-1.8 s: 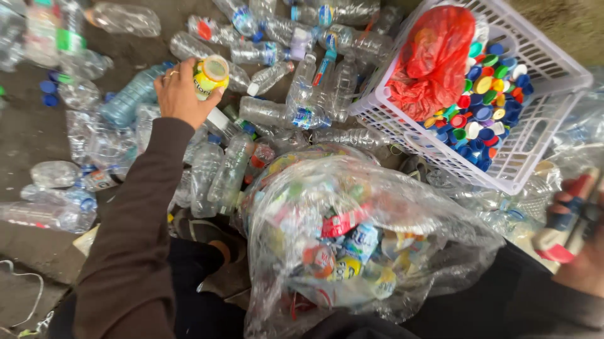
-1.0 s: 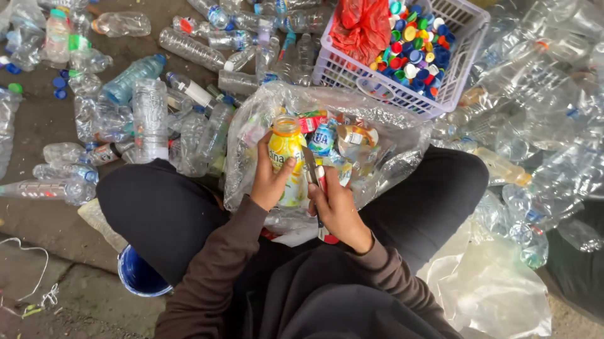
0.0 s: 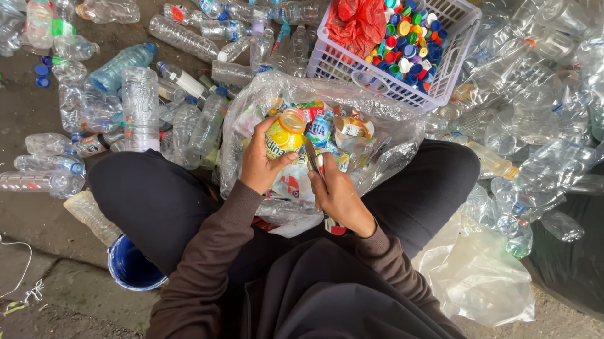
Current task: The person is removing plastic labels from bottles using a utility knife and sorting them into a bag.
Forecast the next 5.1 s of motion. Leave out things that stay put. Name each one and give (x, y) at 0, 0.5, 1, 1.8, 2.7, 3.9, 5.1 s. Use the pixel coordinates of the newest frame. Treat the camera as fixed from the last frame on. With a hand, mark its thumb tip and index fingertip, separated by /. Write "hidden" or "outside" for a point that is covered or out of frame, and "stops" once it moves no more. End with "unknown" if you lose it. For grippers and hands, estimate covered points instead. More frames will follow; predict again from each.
red and white utility knife: (323, 186) (314, 181) (298, 184) (295, 192) (308, 195) (320, 178) (355, 178)
juice bottle with orange neck ring: (283, 137) (276, 137) (261, 144) (246, 132) (258, 137) (281, 149) (271, 137)
yellow Floridina label: (281, 141) (276, 141) (261, 146) (248, 136) (259, 139) (281, 125) (330, 135)
left hand: (301, 154)/(278, 116) (291, 151)/(266, 116) (265, 139)/(243, 112) (233, 129)/(219, 107) (255, 133)/(230, 111) (301, 162)/(273, 139) (285, 172)/(270, 136)
right hand: (311, 175)/(312, 171) (306, 173)/(309, 168) (289, 184)/(293, 174) (292, 197)/(293, 187) (310, 198)/(305, 168) (316, 179)/(313, 156) (325, 184)/(343, 163)

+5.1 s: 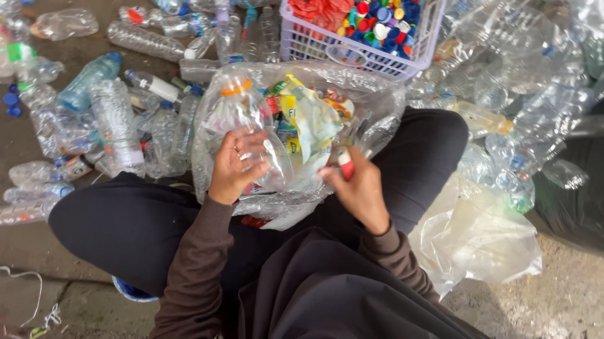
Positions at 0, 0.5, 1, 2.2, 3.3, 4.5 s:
red and white utility knife: (344, 165) (518, 195) (536, 177) (421, 83) (270, 172) (271, 190)
juice bottle with orange neck ring: (253, 132) (603, 114) hidden hidden (518, 217) (518, 217)
small clear bottle with blue neck ring: (185, 25) (185, 25) (185, 25) (173, 8) (223, 142) (217, 163)
light blue bottle label: (196, 24) (196, 24) (196, 24) (175, 4) (224, 148) (217, 169)
left hand: (272, 166)/(252, 130) (115, 70)/(107, 47) (66, 56)/(60, 63) (184, 55)/(169, 33) (245, 152)/(232, 133) (243, 160)/(230, 135)
right hand: (314, 174)/(331, 150) (590, 171)/(555, 136) (574, 165)/(566, 161) (438, 40)/(433, 33) (265, 181)/(272, 179) (267, 197)/(274, 193)

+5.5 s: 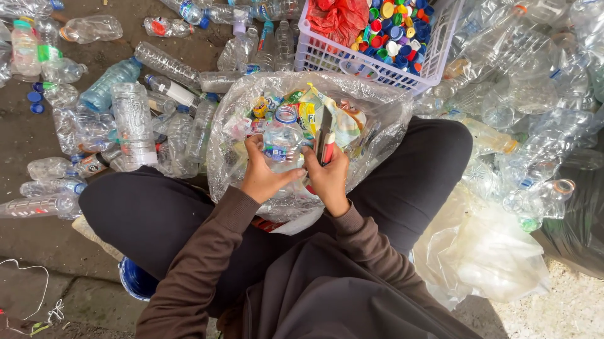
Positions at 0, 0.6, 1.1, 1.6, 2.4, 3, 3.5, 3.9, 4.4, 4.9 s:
red and white utility knife: (325, 144) (368, 130) (296, 161) (317, 163) (322, 175) (553, 145) (460, 114) (413, 72) (395, 64) (396, 64)
small clear bottle with blue neck ring: (282, 143) (269, 144) (269, 150) (289, 154) (302, 149) (603, 83) hidden hidden hidden hidden
light blue bottle label: (280, 151) (271, 129) (265, 137) (278, 142) (268, 137) (264, 145) (255, 147) stops
large crumpled clear bottle: (176, 143) (176, 143) (176, 143) (176, 143) (176, 143) (176, 143) (176, 143) (176, 143) (180, 128) (175, 116)
blue bottle cap: hidden hidden hidden hidden hidden hidden hidden (178, 107) (174, 100) (163, 78)
left hand: (304, 172)/(266, 138) (262, 150)/(270, 140) (260, 140)/(263, 128) (266, 140)/(264, 142) (243, 135)/(243, 139) (271, 150)/(265, 133) (147, 66)/(139, 56) (185, 135)/(164, 136) (201, 137)/(163, 132) (163, 125)/(161, 122)
right hand: (304, 149)/(309, 156) (351, 128)/(353, 126) (268, 188)/(290, 153) (291, 176)/(306, 165) (318, 174)/(315, 170) outside (485, 96)/(476, 94) (428, 46)/(411, 44) (408, 44)/(390, 42) (405, 49)/(390, 44)

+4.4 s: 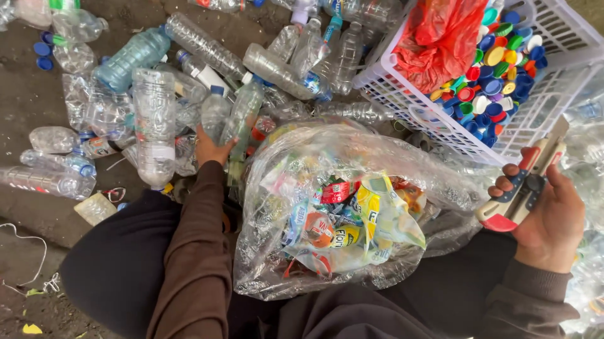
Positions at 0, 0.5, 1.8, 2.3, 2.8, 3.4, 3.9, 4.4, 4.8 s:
red and white utility knife: (524, 181) (524, 180) (429, 217) (433, 230) (439, 243) (396, 245) (399, 245) (404, 252) (431, 234)
large crumpled clear bottle: (215, 118) (212, 101) (351, 249) (351, 257) (343, 274) (343, 288) (346, 288) (339, 291) (333, 274)
blue bottle cap: (217, 90) (210, 59) (407, 239) (409, 247) (412, 255) hidden hidden hidden (383, 243)
left hand: (238, 141)/(197, 124) (198, 115)/(197, 111) (340, 286)/(330, 277) (341, 292)/(350, 276) (340, 297)/(352, 284) (378, 309)/(359, 262) (390, 315)/(357, 265) (385, 313)/(373, 281) (369, 297)/(356, 264)
right hand: (555, 165)/(530, 151) (549, 169)/(527, 150) (403, 227)/(413, 232) (409, 240)/(409, 235) (414, 250)/(409, 245) (376, 261)/(404, 256) (377, 255)/(406, 264) (382, 258)/(408, 272) (409, 226)/(404, 237)

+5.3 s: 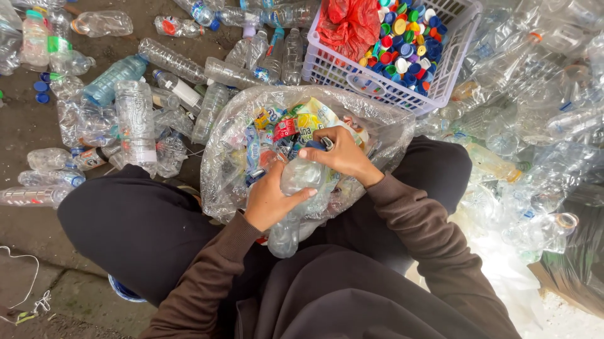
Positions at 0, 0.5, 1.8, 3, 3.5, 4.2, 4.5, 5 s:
red and white utility knife: (326, 143) (335, 146) (362, 137) (334, 144) (583, 97) (451, 100) (451, 104) (431, 102)
large crumpled clear bottle: (295, 200) (304, 206) (292, 223) (293, 146) outside hidden hidden hidden
blue bottle cap: (312, 148) (323, 151) (334, 136) hidden hidden hidden hidden hidden
left hand: (314, 192)/(289, 177) (318, 192)/(304, 180) (296, 168)/(316, 170) (277, 156)/(274, 152) (98, 87)/(102, 66) (130, 132)/(129, 132) (155, 146)/(157, 152) (194, 81)/(189, 77)
right hand: (300, 154)/(322, 155) (312, 157)/(336, 159) (342, 144)/(329, 130) (310, 145)/(315, 151) outside (464, 76)/(444, 65) (453, 70)/(443, 63) (442, 65)/(434, 57)

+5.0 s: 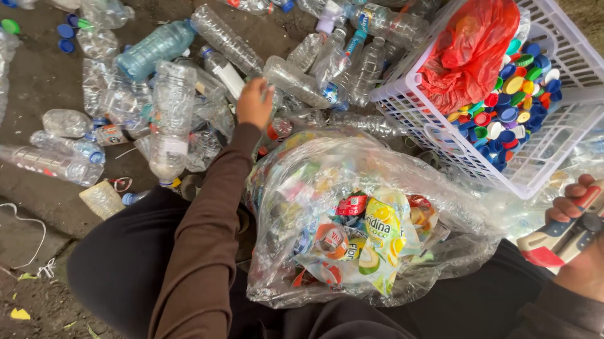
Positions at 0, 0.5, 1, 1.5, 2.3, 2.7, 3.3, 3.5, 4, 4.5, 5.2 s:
red and white utility knife: (566, 231) (563, 214) (464, 239) (414, 241) (374, 298) (360, 288) (347, 299) (354, 307) (356, 311) (362, 308) (362, 305)
clear bottle with blue Aqua label: (329, 64) (330, 59) (388, 217) (358, 195) (335, 212) (341, 217) (337, 213) (339, 212) (337, 212) (337, 213) (334, 208)
left hand: (271, 90)/(266, 83) (318, 74)/(312, 59) (371, 221)/(388, 223) (360, 238)/(347, 205) (339, 237)/(326, 210) (338, 245)/(329, 224) (329, 242)/(327, 230) (327, 240)/(327, 227) (327, 241)/(327, 230) (328, 242)/(328, 230) (319, 239)/(323, 228)
right hand: outside/(592, 178) (600, 189)/(571, 171) (487, 222)/(449, 216) (388, 233)/(406, 229) (371, 281)/(382, 266) (357, 273)/(364, 262) (342, 286)/(350, 279) (347, 295)/(355, 285) (347, 299)/(356, 289) (353, 297)/(360, 287) (354, 297)/(365, 286)

